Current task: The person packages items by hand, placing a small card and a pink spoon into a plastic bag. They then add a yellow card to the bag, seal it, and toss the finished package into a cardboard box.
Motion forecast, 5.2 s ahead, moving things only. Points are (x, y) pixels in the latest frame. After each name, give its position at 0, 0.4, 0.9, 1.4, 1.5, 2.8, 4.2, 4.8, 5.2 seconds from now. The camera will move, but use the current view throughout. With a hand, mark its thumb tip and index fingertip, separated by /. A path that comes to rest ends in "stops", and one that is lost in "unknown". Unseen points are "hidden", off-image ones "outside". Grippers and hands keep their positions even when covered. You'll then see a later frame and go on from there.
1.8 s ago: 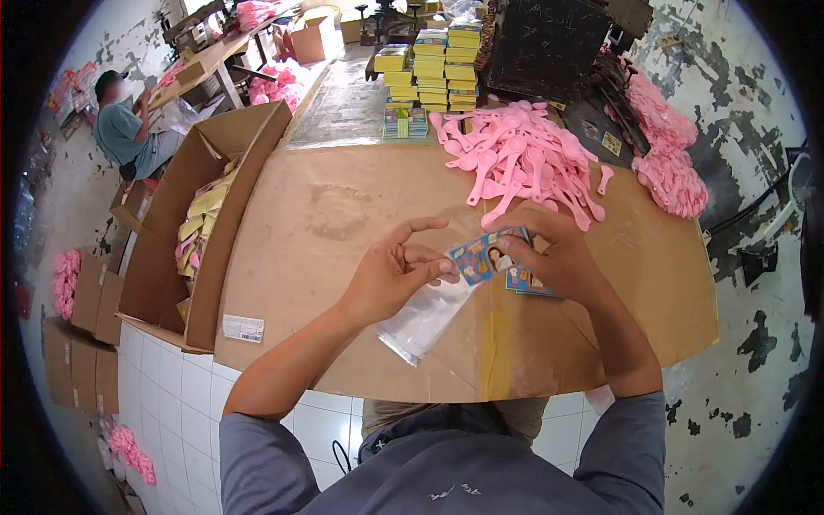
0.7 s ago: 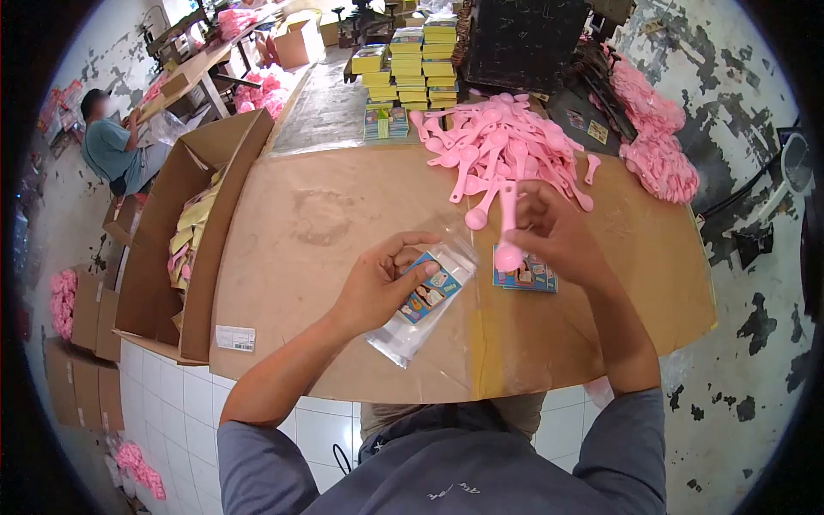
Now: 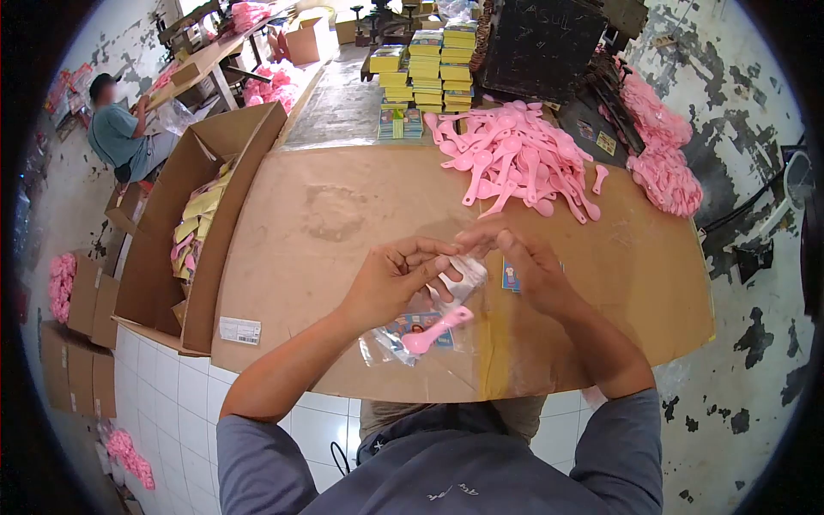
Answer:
blue picture card with yellow back: (424, 332) (422, 352) (425, 351) hidden hidden (447, 300) (454, 288) stops
pink plastic spoon: (436, 331) (446, 341) (444, 338) (473, 311) (490, 306) (430, 321) (449, 301) stops
clear plastic bag: (422, 330) (434, 350) (436, 347) (471, 303) (480, 300) (447, 292) (453, 285) stops
left hand: (446, 264)/(456, 253) (445, 330)/(450, 314) (444, 333)/(444, 326) (455, 321)/(478, 276) (459, 331)/(481, 269) (437, 270)/(442, 247) (438, 252)/(442, 237) (439, 253)/(446, 244) (439, 252)/(447, 244)
right hand: (484, 252)/(468, 238) (486, 273)/(472, 259) (484, 330)/(469, 321) (514, 288)/(505, 279) (511, 272)/(504, 264) (531, 203)/(536, 200) (470, 261)/(462, 249) (481, 253)/(472, 248) (481, 258)/(471, 254)

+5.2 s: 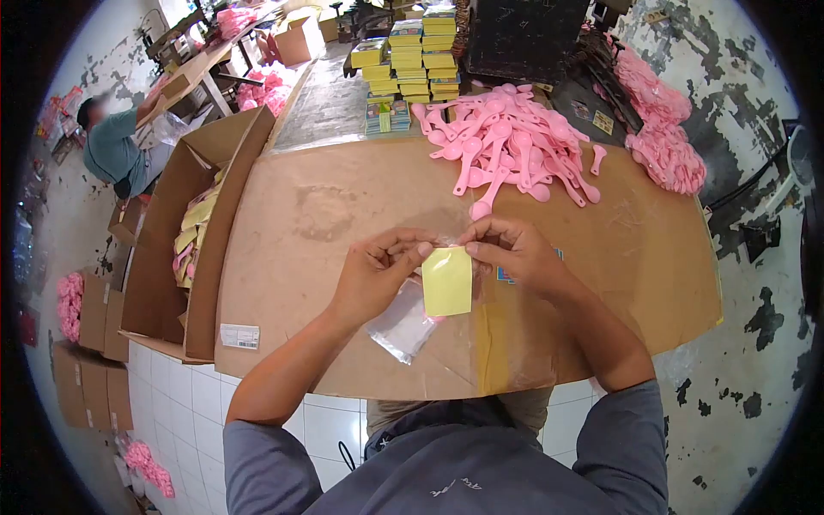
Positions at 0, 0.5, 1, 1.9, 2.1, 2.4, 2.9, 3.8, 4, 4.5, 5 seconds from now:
blue picture card with yellow back: (447, 282) (447, 274) (446, 279) (447, 276) (443, 270) (439, 255) hidden hidden hidden hidden hidden
clear plastic bag: (447, 282) (447, 275) (446, 280) (447, 278) (443, 273) (438, 258) hidden hidden hidden hidden hidden
blue picture card with yellow back: (528, 264) (528, 264) (528, 264) (528, 264) (528, 264) (528, 264) (528, 264) (505, 249) (504, 237) (468, 266) (430, 286)
clear plastic bag: (417, 306) (417, 306) (417, 306) (417, 306) (417, 306) (417, 306) (417, 306) (423, 293) (424, 293) (443, 286) (433, 282)
left hand: (425, 247)/(434, 237) (420, 248)/(426, 236) (414, 255)/(425, 245) (420, 245)/(425, 234) (415, 241)/(420, 227) (423, 257)/(428, 239) (389, 236)/(387, 220) (428, 255)/(424, 233) (440, 266)/(438, 239) (449, 276)/(452, 242) (435, 259)/(439, 239)
right hand: (471, 251)/(460, 246) (475, 245)/(466, 239) (477, 249)/(466, 244) (468, 256)/(461, 235) (460, 278)/(448, 245) (473, 261)/(462, 228) (541, 254)/(538, 233) (518, 240)/(513, 230) (520, 231)/(514, 215) (489, 265)/(481, 239) (582, 186)/(582, 170)

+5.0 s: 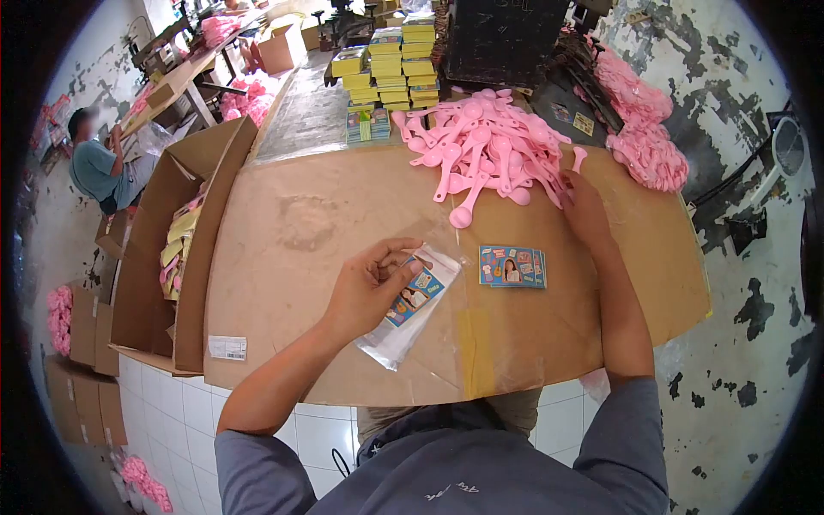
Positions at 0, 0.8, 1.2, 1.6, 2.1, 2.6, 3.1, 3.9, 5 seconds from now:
blue picture card with yellow back: (412, 292) (421, 307) (406, 310) (416, 314) (433, 319) (423, 323) (429, 293) (425, 286) (439, 285)
pink plastic spoon: (566, 188) (460, 236) (412, 318) (429, 315) hidden hidden hidden (424, 297) (434, 302)
clear plastic bag: (415, 288) (419, 304) (409, 310) (422, 298) (430, 306) (422, 313) (426, 287) (423, 278) (438, 289)
left hand: (416, 266)/(420, 246) (427, 280)/(434, 257) (419, 269)/(427, 249) (414, 274)/(428, 238) (419, 284)/(426, 248) (420, 289)/(419, 252) (404, 258)/(410, 236) (399, 250)/(399, 226) (411, 266)/(417, 253)
right hand: (562, 188)/(562, 172) (465, 237)/(473, 183) (461, 260)/(444, 238) (450, 278)/(446, 267) (441, 248)/(440, 229) (434, 264)/(429, 245) (644, 196)/(640, 189) (438, 272)/(426, 248) (463, 263)/(455, 256)

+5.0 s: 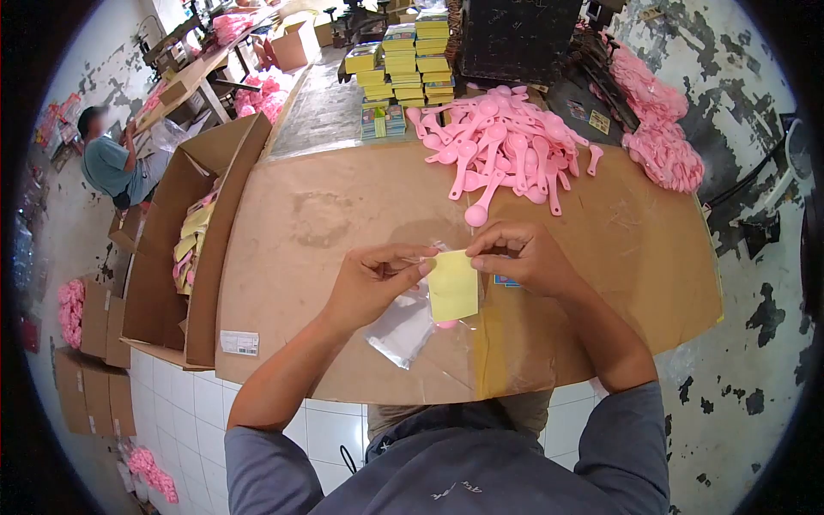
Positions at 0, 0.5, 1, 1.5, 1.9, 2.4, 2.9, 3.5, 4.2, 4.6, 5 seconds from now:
blue picture card with yellow back: (453, 285) (445, 266) hidden hidden hidden hidden hidden hidden hidden hidden hidden
pink plastic spoon: (448, 301) (441, 285) hidden hidden hidden hidden hidden hidden hidden hidden hidden
clear plastic bag: (452, 288) (444, 272) hidden hidden hidden hidden hidden hidden hidden hidden hidden
blue picture card with yellow back: (525, 267) (525, 267) (525, 267) (530, 257) (488, 250) (457, 290) (417, 299) (415, 296) (409, 335) (454, 293) (430, 321)
pink plastic spoon: (487, 198) (487, 198) (487, 198) (487, 198) (487, 198) (487, 198) (485, 197) (474, 254) (416, 330) (448, 274) (432, 331)
clear plastic bag: (416, 309) (416, 309) (416, 309) (423, 303) (422, 294) (439, 299) (423, 293) (423, 288) (412, 325) (446, 281) (432, 311)
left hand: (425, 264)/(431, 251) (424, 254)/(428, 230) (345, 218)/(354, 206) (419, 268)/(410, 262) (428, 266)/(420, 242) (444, 294)/(445, 256) (430, 271)/(427, 241) (425, 268)/(431, 252) (428, 280)/(441, 263) (421, 301)/(441, 260) (427, 284)/(430, 251)
right hand: (477, 262)/(470, 255) (471, 279)/(459, 243) (540, 253)/(536, 232) (542, 246)/(539, 236) (505, 244)/(497, 233) (475, 272)/(466, 253) (494, 206)/(481, 188) (487, 252)/(476, 244) (447, 293)/(433, 280) (462, 257)/(455, 247) (452, 258)/(443, 243)

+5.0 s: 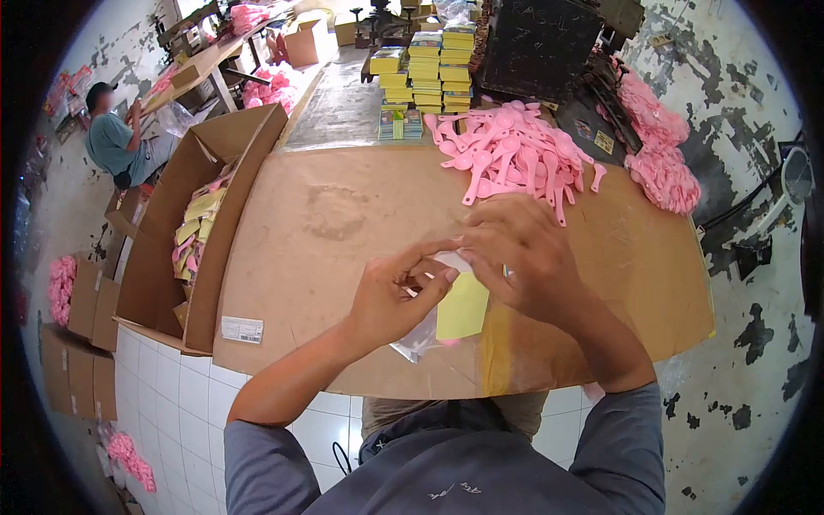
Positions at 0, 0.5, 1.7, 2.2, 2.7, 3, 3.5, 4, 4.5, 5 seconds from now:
blue picture card with yellow back: (462, 306) (458, 309) (465, 285) (469, 292) (469, 289) (465, 279) (227, 135) hidden hidden hidden
pink plastic spoon: (455, 321) (448, 322) (462, 298) (466, 309) (467, 304) (464, 293) hidden hidden hidden hidden
clear plastic bag: (461, 299) (457, 300) (465, 283) (472, 291) (474, 290) (468, 280) (231, 131) hidden hidden hidden
blue picture card with yellow back: (534, 271) (534, 271) (534, 271) (534, 271) (534, 271) (534, 271) (534, 271) (534, 271) (536, 260) (508, 250)
clear plastic bag: (431, 308) (431, 308) (431, 308) (431, 308) (431, 308) (431, 308) (431, 308) (431, 308) (437, 300) (439, 293)
left hand: (448, 277)/(452, 247) (445, 284)/(452, 253) (446, 260)/(451, 240) (440, 269)/(452, 254) (441, 269)/(450, 258) (442, 258)/(449, 238) (247, 170)/(262, 151) (439, 280)/(427, 260) (424, 265)/(424, 258) (450, 273)/(445, 246)
right hand: (478, 253)/(473, 237) (511, 230)/(514, 221) (483, 271)/(470, 255) (492, 260)/(482, 255) (492, 267)/(482, 252) (485, 285)/(474, 257) (536, 244)/(530, 220) (547, 265)/(547, 253) (550, 244)/(548, 234) (522, 247)/(516, 238)

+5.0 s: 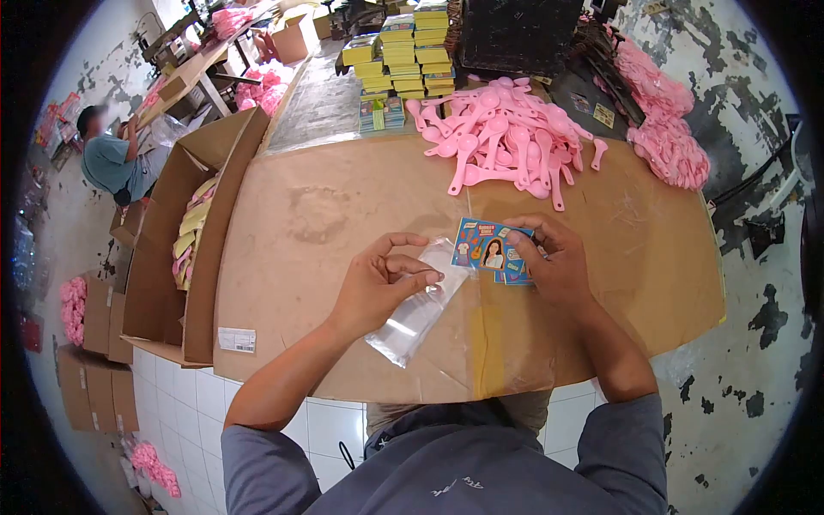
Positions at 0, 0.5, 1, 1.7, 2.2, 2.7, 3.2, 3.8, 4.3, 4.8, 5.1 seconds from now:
blue picture card with yellow back: (493, 246) (482, 274) (453, 276) (421, 304) (425, 299) (425, 312) (456, 295) (424, 321) (423, 326) (425, 304) (428, 293)
pink plastic spoon: (556, 184) (556, 184) (556, 184) (568, 182) (489, 259) (430, 318) (438, 283) hidden hidden hidden (427, 308)
clear plastic bag: (418, 297) (426, 296) (430, 296) (425, 296) (424, 299) (421, 312) (439, 286) (419, 309) (418, 318) (419, 289) (421, 283)
left hand: (430, 275)/(425, 244) (441, 296)/(443, 250) (440, 288)/(443, 250) (434, 282)/(438, 254) (436, 285)/(442, 261) (436, 288)/(448, 267) (419, 297)/(435, 250) (420, 279)/(433, 249) (423, 291)/(430, 257) (411, 265)/(422, 240) (406, 259)/(408, 228)
right hand: (510, 241)/(503, 230) (492, 264)/(488, 246) (479, 274)/(476, 254) (570, 190)/(573, 175) (506, 246)/(499, 228) (472, 280)/(434, 246) (464, 267)/(456, 261) (452, 244)/(450, 228) (445, 262)/(445, 244) (662, 213)/(662, 191) (663, 194)/(665, 172)

